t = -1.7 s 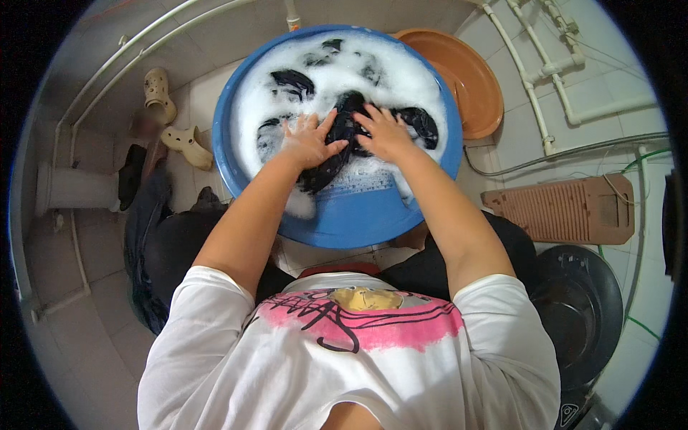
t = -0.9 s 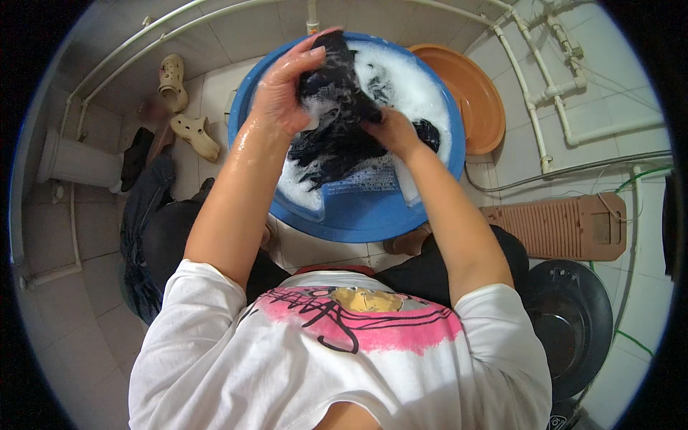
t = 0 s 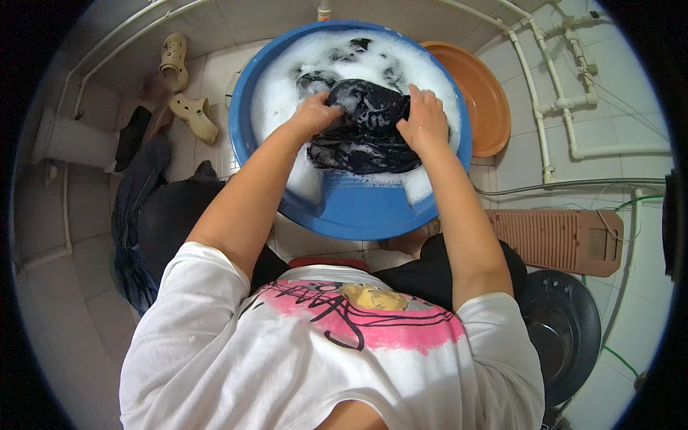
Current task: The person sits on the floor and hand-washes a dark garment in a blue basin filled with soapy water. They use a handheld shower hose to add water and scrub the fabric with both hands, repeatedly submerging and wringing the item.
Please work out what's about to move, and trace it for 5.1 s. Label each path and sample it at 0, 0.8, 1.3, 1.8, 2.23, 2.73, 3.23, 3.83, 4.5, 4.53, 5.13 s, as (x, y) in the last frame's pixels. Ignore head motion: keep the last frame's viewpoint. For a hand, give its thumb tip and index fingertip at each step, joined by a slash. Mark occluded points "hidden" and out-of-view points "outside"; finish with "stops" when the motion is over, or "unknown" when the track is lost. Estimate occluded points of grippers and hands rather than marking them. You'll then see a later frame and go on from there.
dark wet garment: (363, 127) (377, 104) (370, 115) (378, 96) (371, 136) (382, 148) (371, 150) (371, 142) (360, 160) (359, 161) (356, 126)
left hand: (341, 110)/(337, 106) (303, 42)/(301, 43) (324, 128)/(330, 106) (292, 65)/(300, 63) (327, 126)/(329, 100) (371, 202)/(370, 183) (351, 105)/(355, 118) (350, 63)/(374, 65) (334, 152)/(331, 132) (336, 145)/(332, 132) (317, 56)/(338, 44)
right hand: (401, 112)/(414, 94) (465, 71)/(448, 67) (418, 130)/(432, 124) (471, 93)/(464, 75) (403, 158)/(409, 155) (409, 127)/(399, 117) (366, 187)/(367, 182) (384, 111)/(370, 112) (372, 146)/(377, 134) (369, 146)/(370, 134) (375, 94)/(351, 110)

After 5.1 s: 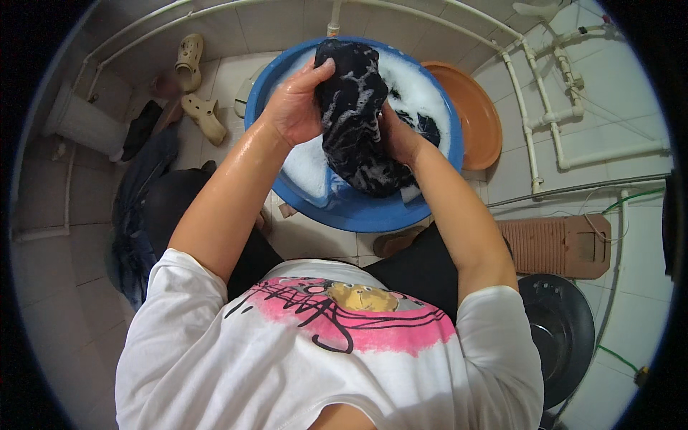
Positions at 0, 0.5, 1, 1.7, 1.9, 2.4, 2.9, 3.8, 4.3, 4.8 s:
dark wet garment: (357, 124) (390, 125) (392, 148) (401, 151) (384, 152) (386, 141) (389, 143) (375, 132) (387, 139) (374, 163)
left hand: (331, 59)/(347, 52) (350, 105)/(351, 84) (357, 109)/(366, 118) (360, 112)/(371, 122) (402, 129)/(400, 137) (336, 92)/(352, 101) (350, 114)/(362, 116) (348, 86)/(360, 94) (354, 111)/(364, 117) (381, 152)/(362, 173)
right hand: (374, 99)/(353, 115) (449, 94)/(448, 75) (340, 141)/(347, 132) (346, 130)/(354, 139) (405, 91)/(405, 108) (346, 130)/(349, 107) (348, 127)/(356, 131) (377, 106)/(380, 95) (334, 136)/(341, 140) (380, 144)/(394, 154)

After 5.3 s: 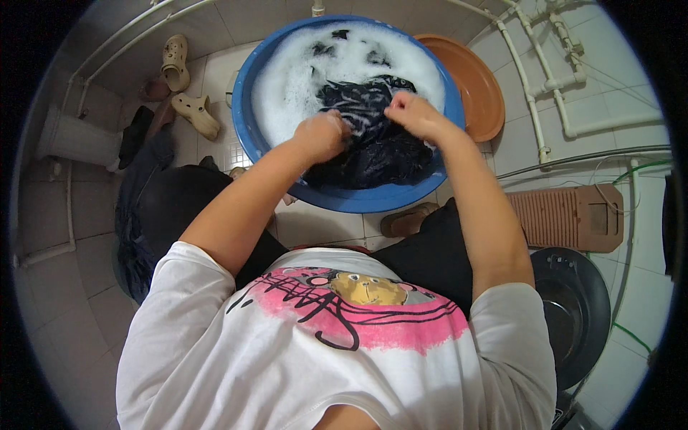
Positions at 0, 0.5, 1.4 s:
dark wet garment: (371, 138) (357, 119) (360, 120)
left hand: (343, 146)/(345, 130) (320, 45)/(339, 44) (329, 67)/(349, 77)
right hand: (388, 113)/(395, 114) (374, 111)/(380, 77) (374, 70)/(384, 83)

